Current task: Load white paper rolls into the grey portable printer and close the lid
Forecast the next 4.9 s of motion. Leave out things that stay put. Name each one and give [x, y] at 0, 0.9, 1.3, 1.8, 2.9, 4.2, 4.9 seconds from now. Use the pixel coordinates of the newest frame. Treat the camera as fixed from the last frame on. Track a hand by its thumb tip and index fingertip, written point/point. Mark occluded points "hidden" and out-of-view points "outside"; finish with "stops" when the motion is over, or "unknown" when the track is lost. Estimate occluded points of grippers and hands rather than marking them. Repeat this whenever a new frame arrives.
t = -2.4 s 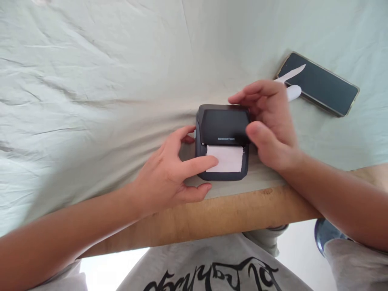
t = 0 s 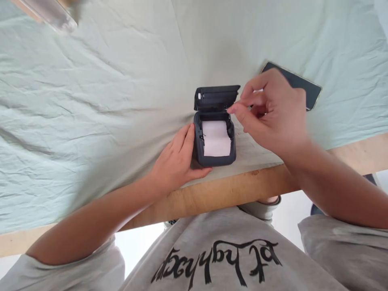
white paper roll with narrow core: [215, 133] [262, 107] [242, 114] stops
white paper roll with wide black core: [260, 95] [260, 95] [260, 95] [266, 100] [260, 101] [235, 121] [213, 122]
left hand: [211, 168]/[198, 122] [209, 164]/[198, 120] [208, 157]/[197, 117] [208, 158]/[198, 115] [208, 160]/[199, 115] [209, 162]/[198, 121] [210, 162]/[197, 122]
right hand: [229, 106]/[235, 106] [240, 118]/[249, 113] [241, 121]/[240, 107] [257, 108]/[255, 96] [260, 108]/[258, 95] [230, 119]/[235, 120] [216, 120]/[221, 127]

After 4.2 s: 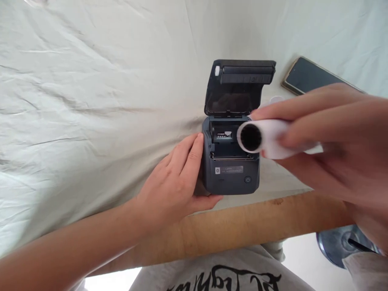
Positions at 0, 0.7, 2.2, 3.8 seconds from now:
white paper roll with wide black core: [270, 138] [231, 135] [235, 171] [235, 171]
left hand: [221, 188]/[211, 132] [223, 189]/[209, 134] [219, 186]/[223, 149] [227, 188]/[227, 128]
right hand: [266, 137]/[269, 137] [237, 134]/[245, 145] [241, 141]/[295, 149] [250, 176]/[281, 183]

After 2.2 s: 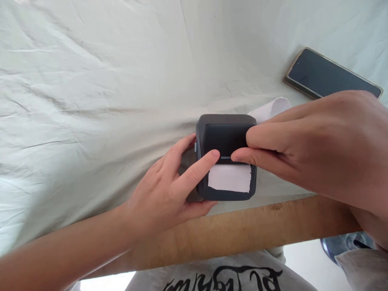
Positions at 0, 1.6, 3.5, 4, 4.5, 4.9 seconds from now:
white paper roll with wide black core: [230, 176] [230, 176] hidden [330, 106] [365, 92] [328, 97]
left hand: [213, 191]/[216, 153] [220, 194]/[216, 134] [212, 192]/[200, 146] [209, 189]/[205, 136] stops
right hand: [234, 146]/[294, 156] [245, 183]/[279, 191] unknown

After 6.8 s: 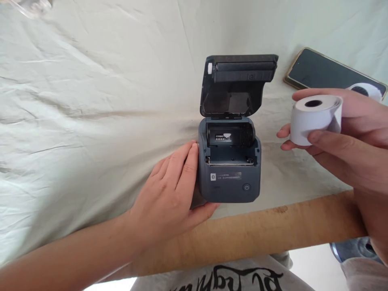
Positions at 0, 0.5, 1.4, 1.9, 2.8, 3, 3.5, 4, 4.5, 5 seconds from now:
white paper roll with narrow core: [314, 120] [283, 126] [230, 137] [232, 152] [228, 177] stops
left hand: [215, 191]/[204, 143] [217, 194]/[199, 146] [215, 192]/[203, 142] [207, 192]/[225, 172] [209, 190]/[216, 156] [213, 191]/[210, 146] [217, 195]/[206, 137] [217, 192]/[209, 148] [222, 195]/[217, 144] [220, 198]/[216, 144]

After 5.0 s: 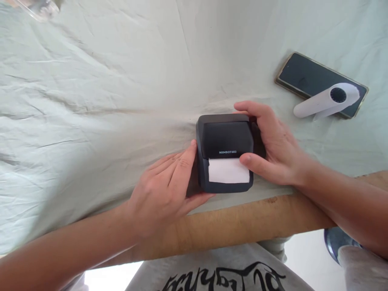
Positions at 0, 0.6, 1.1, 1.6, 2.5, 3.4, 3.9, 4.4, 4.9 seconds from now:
white paper roll with narrow core: [228, 170] [228, 170] [228, 170] [228, 170] [336, 97] [260, 118] stops
white paper roll with wide black core: [321, 101] [321, 101] [321, 101] [321, 101] [321, 101] [321, 101] [327, 99] [332, 97] [243, 125]
left hand: [214, 189]/[209, 136] [136, 133]/[173, 115] unknown
right hand: [232, 157]/[227, 106] [229, 166]/[223, 118] [229, 163]/[224, 119] [230, 155]/[226, 119] [288, 112]/[270, 78] unknown

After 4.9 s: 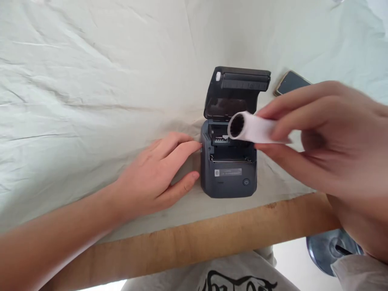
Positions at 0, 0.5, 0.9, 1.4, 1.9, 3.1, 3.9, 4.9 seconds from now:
white paper roll with wide black core: [256, 129] [229, 132] [232, 148] [232, 156] [235, 179] [237, 177] stops
left hand: [189, 167]/[202, 149] [189, 170]/[204, 150] [197, 187]/[215, 157] [197, 193]/[220, 178] [193, 190]/[223, 178] [194, 180]/[221, 159] [198, 180]/[222, 153] [200, 182]/[202, 137]
right hand: [259, 138]/[272, 145] [237, 133]/[251, 145] [237, 155]/[255, 172] [266, 110]/[270, 88] unknown

